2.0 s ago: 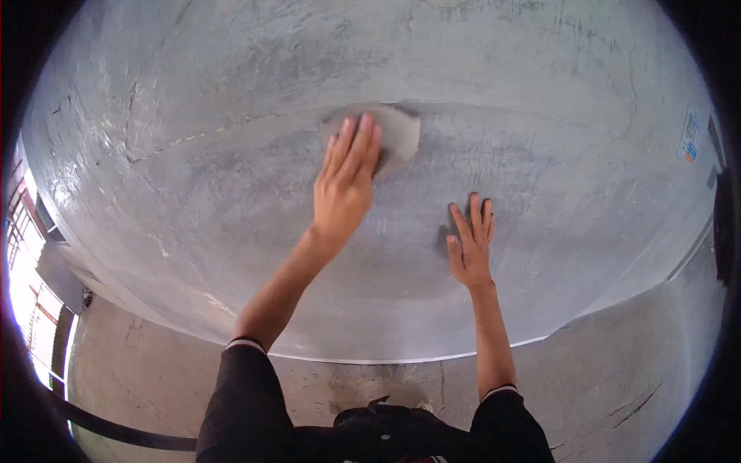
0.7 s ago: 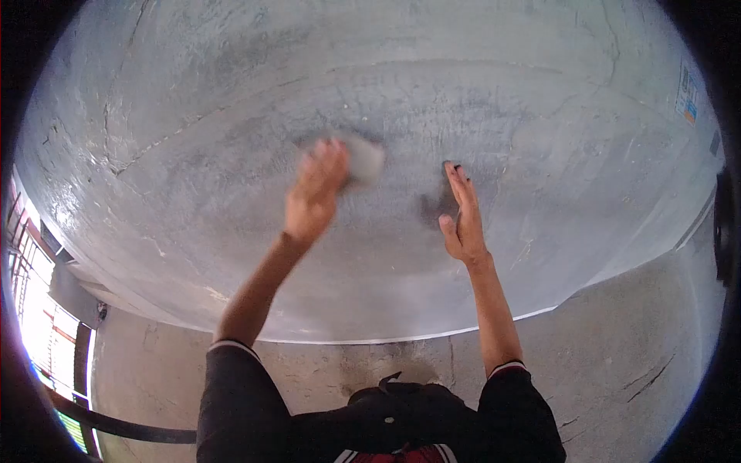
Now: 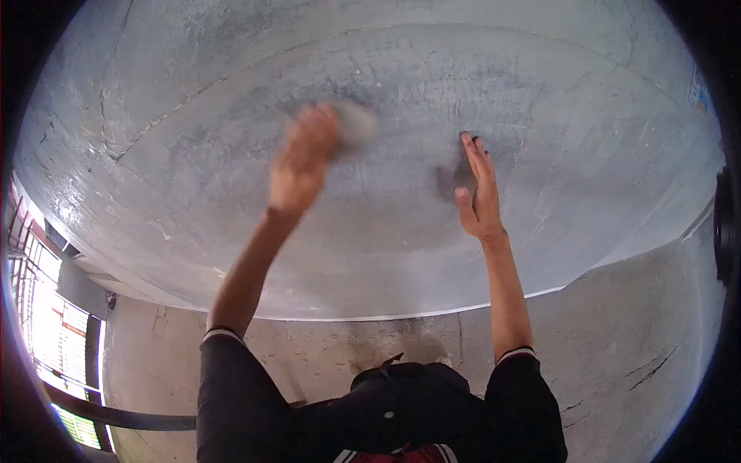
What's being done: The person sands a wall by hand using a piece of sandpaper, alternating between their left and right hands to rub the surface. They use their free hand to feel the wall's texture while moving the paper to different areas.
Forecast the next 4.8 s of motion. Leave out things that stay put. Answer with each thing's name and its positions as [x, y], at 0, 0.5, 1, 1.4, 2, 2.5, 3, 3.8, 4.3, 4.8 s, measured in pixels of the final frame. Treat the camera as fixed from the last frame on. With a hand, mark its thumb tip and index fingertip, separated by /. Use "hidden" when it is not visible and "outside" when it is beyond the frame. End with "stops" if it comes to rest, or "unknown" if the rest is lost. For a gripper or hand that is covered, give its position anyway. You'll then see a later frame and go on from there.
grey sandpaper sheet: [336, 127] [386, 212] [436, 111] [466, 92] [423, 185] [502, 107] [501, 113] [493, 160] [532, 129] [538, 108]
left hand: [318, 149]/[334, 122] [378, 230]/[393, 211] [370, 187]/[379, 165] [353, 166]/[327, 137] stops
right hand: [457, 186]/[469, 142] [402, 244]/[401, 204] [448, 146]/[434, 112] [469, 123]/[459, 93] [443, 195]/[424, 182] [514, 133]/[500, 107] [504, 149]/[492, 122] [511, 164]/[511, 138] [527, 155]/[540, 129] [529, 138]/[542, 110]

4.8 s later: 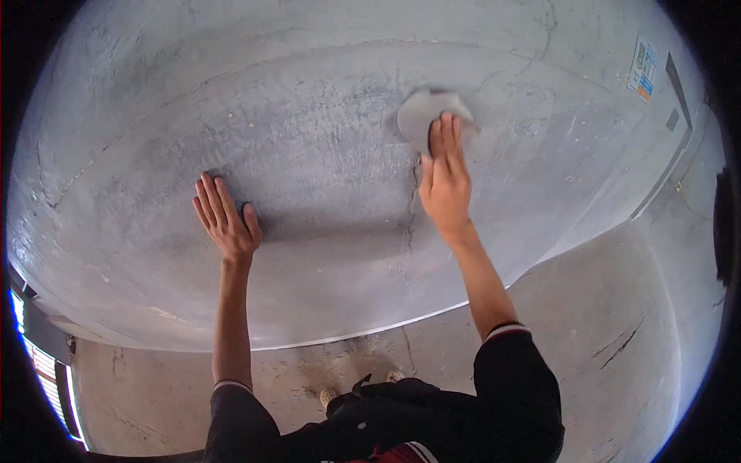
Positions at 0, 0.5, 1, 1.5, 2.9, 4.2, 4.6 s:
grey sandpaper sheet: [432, 122] [414, 169] [395, 169] [419, 96] [334, 114] [315, 168] [319, 203]
right hand: [425, 155]/[435, 123] [418, 194]/[419, 164] [416, 185]/[404, 165] [422, 131]/[417, 101] [356, 134]/[337, 113] [338, 177]/[333, 146] [340, 213]/[318, 198]

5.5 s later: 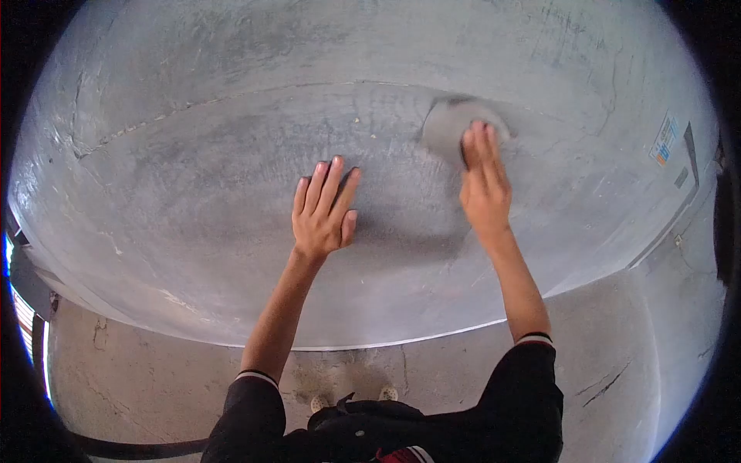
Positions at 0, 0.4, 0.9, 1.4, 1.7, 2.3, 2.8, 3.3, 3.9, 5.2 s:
grey sandpaper sheet: [464, 131] [470, 131] [375, 214] [351, 221] [340, 227] [395, 118] [377, 177] [369, 211] [390, 146] [384, 132]
left hand: [350, 210]/[352, 171] [350, 211]/[352, 172] [312, 207]/[313, 174] [272, 210]/[268, 179] stops
right hand: [455, 167]/[450, 145] [461, 178]/[455, 153] [400, 226]/[384, 212] [379, 218]/[360, 204] [374, 218]/[354, 204] [392, 170]/[379, 143] [390, 199]/[376, 178] [381, 229]/[372, 206] [387, 186]/[390, 155] [345, 170]/[380, 133]

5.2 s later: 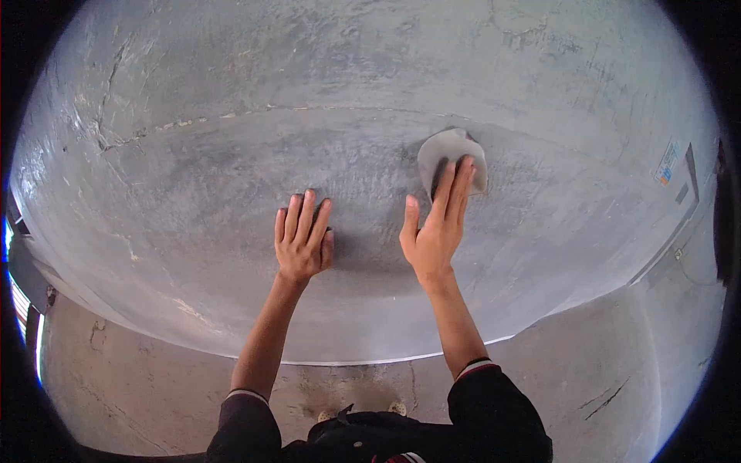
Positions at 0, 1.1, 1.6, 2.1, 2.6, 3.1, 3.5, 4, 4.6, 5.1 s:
grey sandpaper sheet: [453, 162] [413, 228] [413, 223] [423, 212] [444, 184] [410, 240] [418, 231] [427, 229] [453, 204] [402, 253]
right hand: [414, 194]/[449, 162] [412, 233]/[399, 214] [398, 252]/[379, 234] [414, 231]/[402, 220] [416, 207]/[411, 186] [406, 244]/[394, 231] [419, 235]/[405, 223] [429, 243]/[414, 231] [436, 221]/[435, 201] [390, 269]/[383, 255]

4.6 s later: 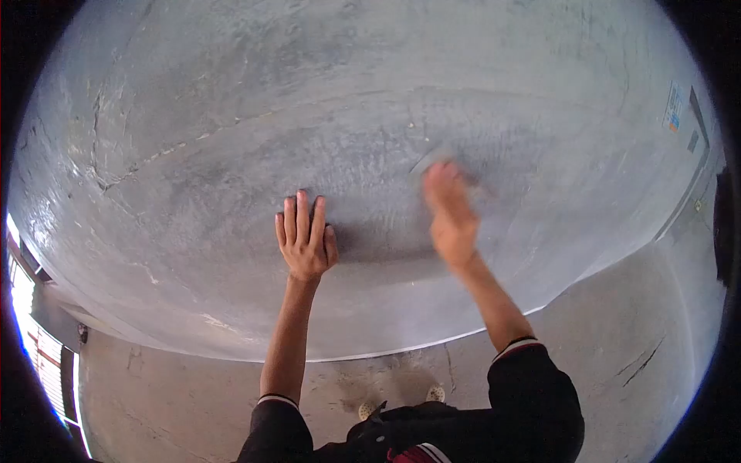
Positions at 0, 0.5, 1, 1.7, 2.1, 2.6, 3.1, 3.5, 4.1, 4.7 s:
grey sandpaper sheet: [448, 179] [408, 237] [411, 236] [457, 164] [460, 160] [404, 221] [401, 236] [395, 228] [415, 144] [378, 239]
left hand: [325, 225]/[320, 197] [324, 227]/[316, 196] [328, 230]/[314, 196] [310, 218]/[312, 215] [312, 211]/[316, 211] [345, 206]/[327, 173] [327, 219]/[311, 182] [306, 216]/[285, 183] [305, 215]/[291, 181] [304, 216]/[294, 184]
right hand: [434, 200]/[427, 179] [399, 255]/[388, 242] [407, 255]/[395, 246] [437, 190]/[430, 173] [429, 190]/[425, 173] [402, 237]/[385, 231] [404, 247]/[390, 238] [398, 239]/[379, 235] [412, 165]/[398, 145] [378, 249]/[360, 243]

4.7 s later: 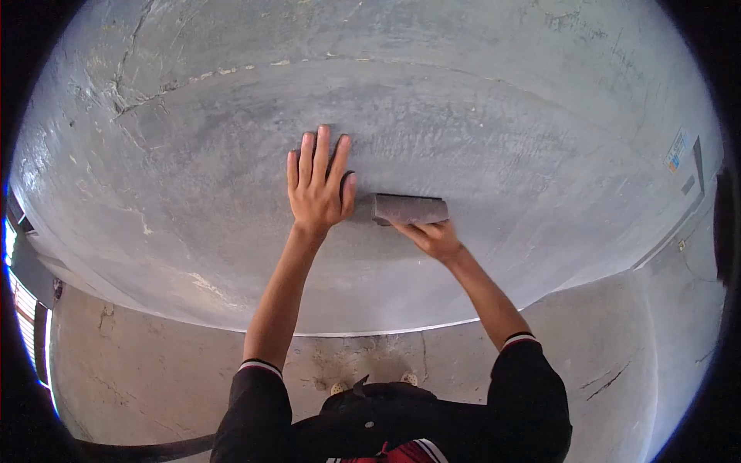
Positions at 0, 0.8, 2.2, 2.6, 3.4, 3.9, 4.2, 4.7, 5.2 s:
grey sandpaper sheet: [410, 211] [411, 206] [432, 194] [404, 152] [393, 157] [317, 96] [359, 146] [316, 117] [327, 205]
right hand: [407, 220]/[393, 212] [414, 212]/[405, 199] [420, 223]/[417, 211] [462, 285]/[459, 275] [457, 237]/[464, 214] [456, 169]/[460, 142] stops

